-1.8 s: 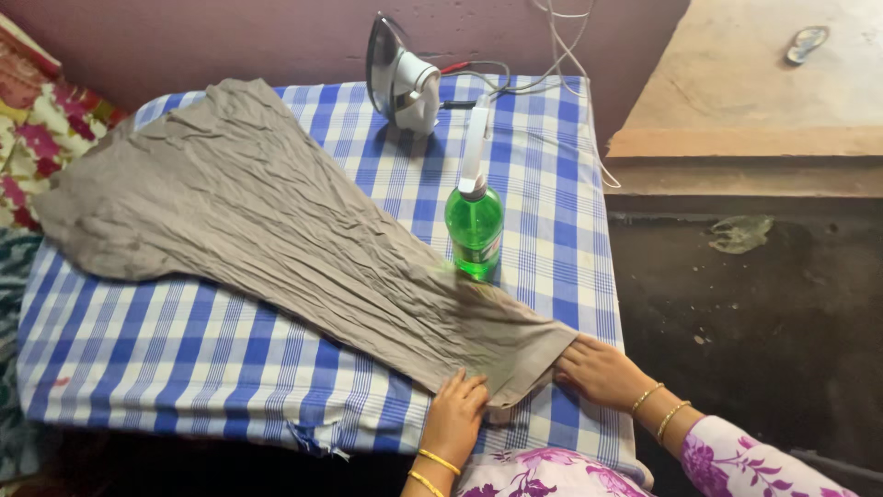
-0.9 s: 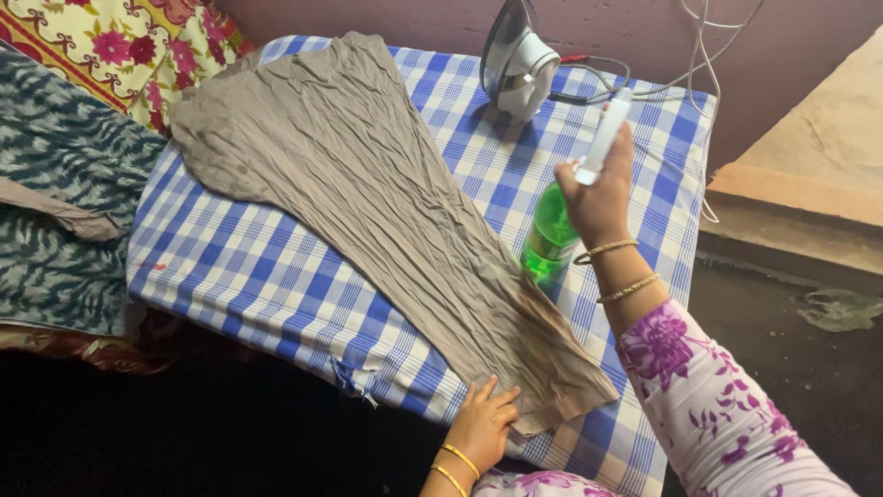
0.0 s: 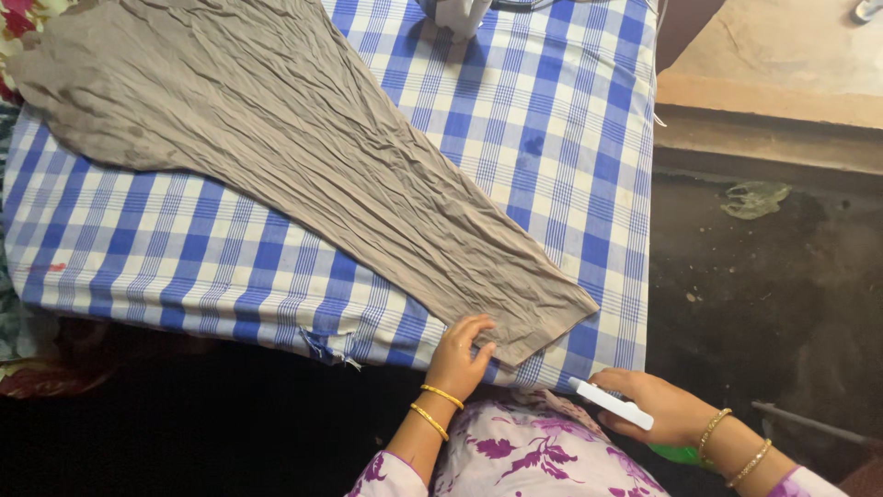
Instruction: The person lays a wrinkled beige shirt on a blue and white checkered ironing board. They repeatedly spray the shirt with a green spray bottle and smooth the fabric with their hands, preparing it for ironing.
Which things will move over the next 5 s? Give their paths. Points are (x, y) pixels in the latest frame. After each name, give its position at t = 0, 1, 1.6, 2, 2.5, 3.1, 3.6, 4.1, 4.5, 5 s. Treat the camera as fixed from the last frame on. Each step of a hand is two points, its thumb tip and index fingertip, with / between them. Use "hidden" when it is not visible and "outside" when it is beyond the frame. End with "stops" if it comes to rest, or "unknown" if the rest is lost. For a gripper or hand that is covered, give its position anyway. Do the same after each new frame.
wrinkled beige garment: (283, 138) (288, 141) (283, 160) (288, 158) (296, 153) (268, 163) (270, 161) (292, 167) (286, 160) (216, 169)
green spray bottle: (662, 439) (654, 389) (610, 367) (613, 332) (583, 317) (564, 300) (557, 300) (558, 285) (521, 307) (491, 308)
left hand: (493, 346)/(491, 325) (519, 392)/(517, 363) (429, 323)/(417, 306) (434, 331)/(419, 327) (536, 364)/(532, 316) (405, 302)/(401, 297) (494, 319)/(478, 272) (426, 300)/(401, 280) (361, 294)/(357, 291) (336, 305)/(328, 302)
right hand: (606, 420)/(595, 400) (587, 336)/(594, 332) (530, 369)/(527, 351) (542, 288)/(549, 285) (500, 299)/(501, 280) (490, 267)/(487, 247) (478, 268)/(479, 248) (481, 260)/(479, 247) (439, 304)/(431, 286) (395, 305)/(392, 281)

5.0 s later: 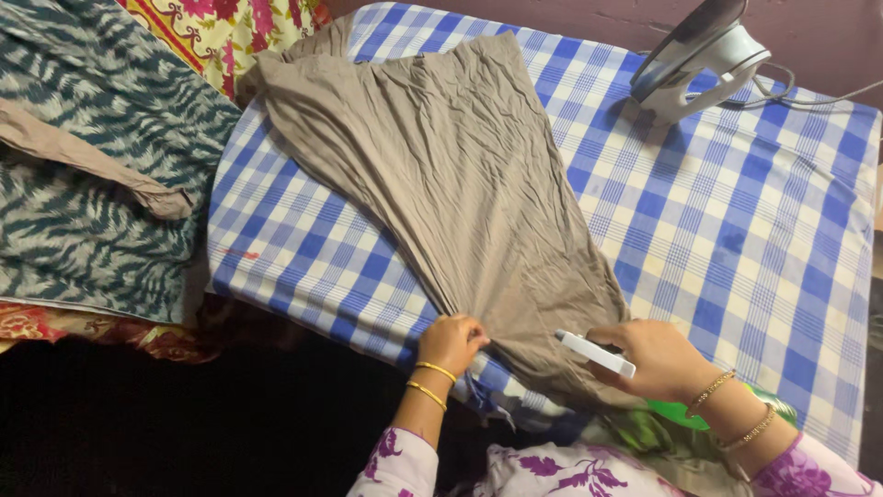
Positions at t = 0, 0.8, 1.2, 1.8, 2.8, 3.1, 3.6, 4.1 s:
wrinkled beige garment: (462, 200) (455, 206) (456, 202) (456, 204) (471, 219) (463, 220) (450, 204) (414, 195)
green spray bottle: (676, 400) (632, 377) (638, 375) (695, 377) (587, 350) (533, 325) (498, 285) (461, 268)
left hand: (486, 343)/(476, 338) (411, 293)/(406, 276) (498, 319)/(496, 291) (556, 313)/(529, 291) (458, 325)/(445, 320) (410, 287)/(409, 287) (402, 244)/(399, 248) (380, 248)/(366, 218)
right hand: (590, 372)/(584, 344) (548, 352)/(538, 320) (578, 325)/(577, 302) (626, 323)/(628, 314) (516, 317)/(510, 301) (468, 289)/(469, 274) (446, 240)/(459, 228) (413, 227)/(428, 217)

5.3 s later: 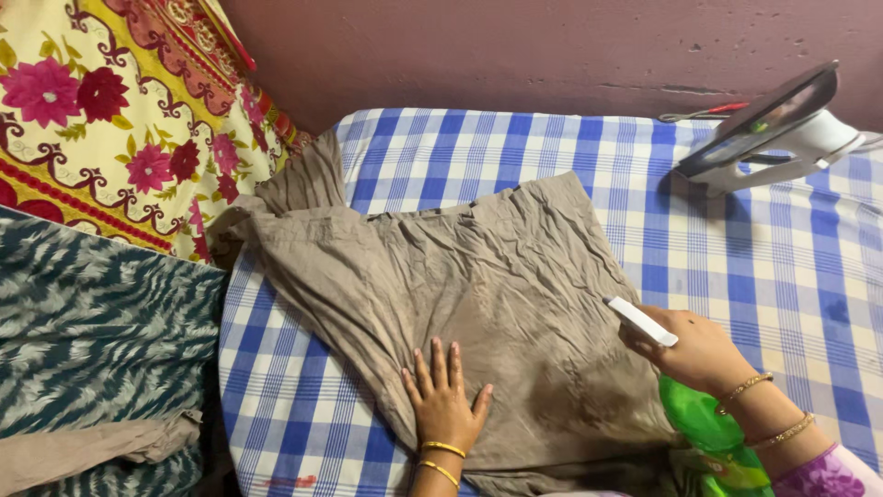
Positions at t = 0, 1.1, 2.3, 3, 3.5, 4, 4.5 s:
wrinkled beige garment: (497, 338) (466, 356) (428, 337) (474, 376) (551, 355) (537, 343) (525, 305)
green spray bottle: (697, 411) (678, 477) (617, 417) (854, 486) outside outside outside
left hand: (488, 386)/(449, 343) (447, 343)/(391, 288) (541, 459)/(509, 404) (563, 432)/(554, 360) (571, 331)/(507, 286) (603, 445)/(571, 392) (553, 325)/(553, 339)
right hand: (622, 336)/(627, 332) (607, 429)/(593, 393) (519, 422)/(497, 373) (735, 489)/(696, 429) (793, 495)/(760, 442) outside/(709, 488) outside/(814, 452)

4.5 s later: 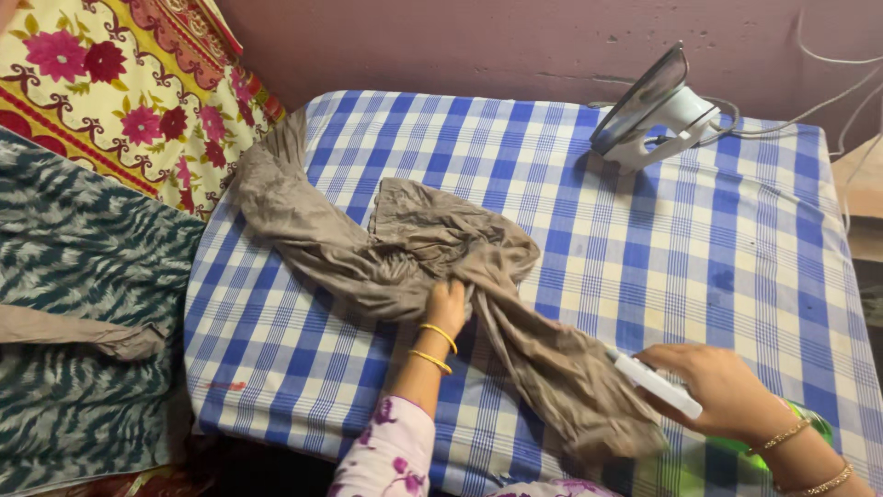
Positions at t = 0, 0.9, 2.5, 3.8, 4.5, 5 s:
wrinkled beige garment: (441, 255) (412, 229) (374, 255) (448, 237) (425, 260) (427, 250)
green spray bottle: (745, 425) (709, 264) (668, 245) stops
left hand: (463, 273)/(466, 288) (384, 270)/(378, 268) (333, 200)/(334, 178) (391, 270)/(366, 262) (360, 336)/(346, 331) (458, 322)/(463, 303)
right hand: (634, 396)/(631, 361) (726, 215)/(744, 169) unknown

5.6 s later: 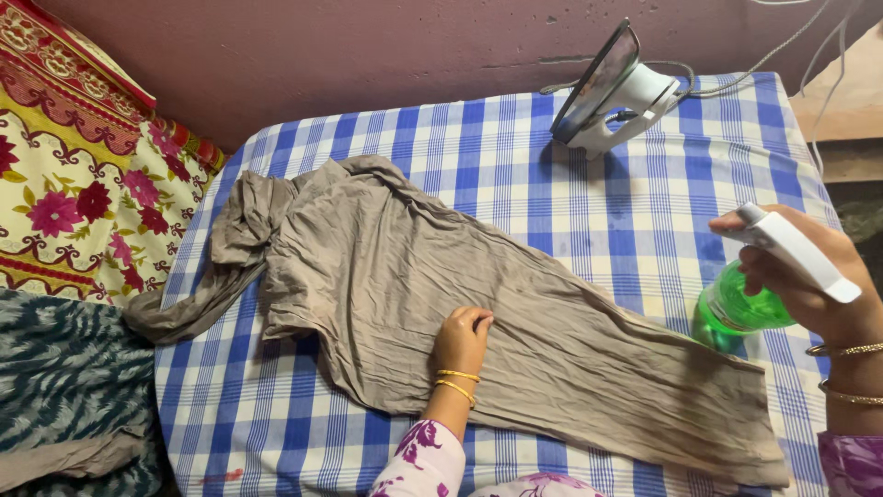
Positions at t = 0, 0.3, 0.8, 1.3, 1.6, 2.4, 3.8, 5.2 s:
wrinkled beige garment: (414, 283) (414, 283) (414, 283) (414, 283) (383, 282) (359, 287) (354, 305) (363, 313)
green spray bottle: (752, 294) (689, 310) (631, 305) (548, 325) (504, 340) (476, 343) (509, 364) (550, 354)
left hand: (488, 317)/(485, 312) (448, 326)/(448, 329) (261, 467)/(229, 467) (305, 339)/(330, 343) (279, 331)/(262, 321) (315, 344)/(294, 327) (289, 376)/(270, 360) (391, 402)/(378, 386)
right hand: (740, 259)/(729, 223) (626, 339)/(595, 284) (520, 324)/(530, 291) (449, 350)/(444, 315) (424, 358)/(426, 333) (391, 389)/(390, 347) (431, 437)/(414, 402) (468, 346)/(475, 319)

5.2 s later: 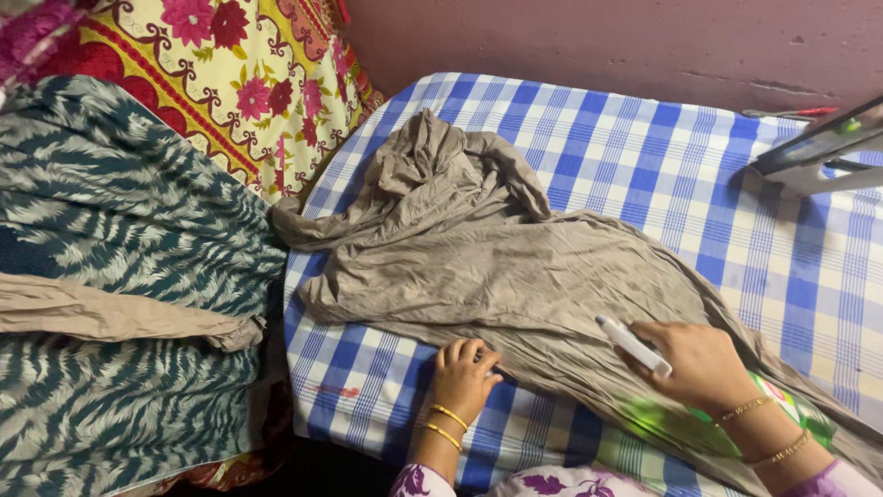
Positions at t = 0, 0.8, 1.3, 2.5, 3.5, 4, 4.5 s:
wrinkled beige garment: (510, 283) (526, 305) (533, 312) (540, 297) (549, 294) (585, 317) (600, 326)
green spray bottle: (724, 400) (793, 470) (838, 454) outside outside outside outside
left hand: (502, 377)/(493, 357) (524, 385)/(526, 344) (438, 328)/(433, 315) (541, 320)/(535, 319) (604, 398)/(597, 386) (633, 479)/(618, 480) (697, 488)/(681, 461)
right hand: (627, 358)/(634, 333) (649, 474)/(646, 435) (713, 384)/(718, 366) outside/(770, 485) outside outside outside

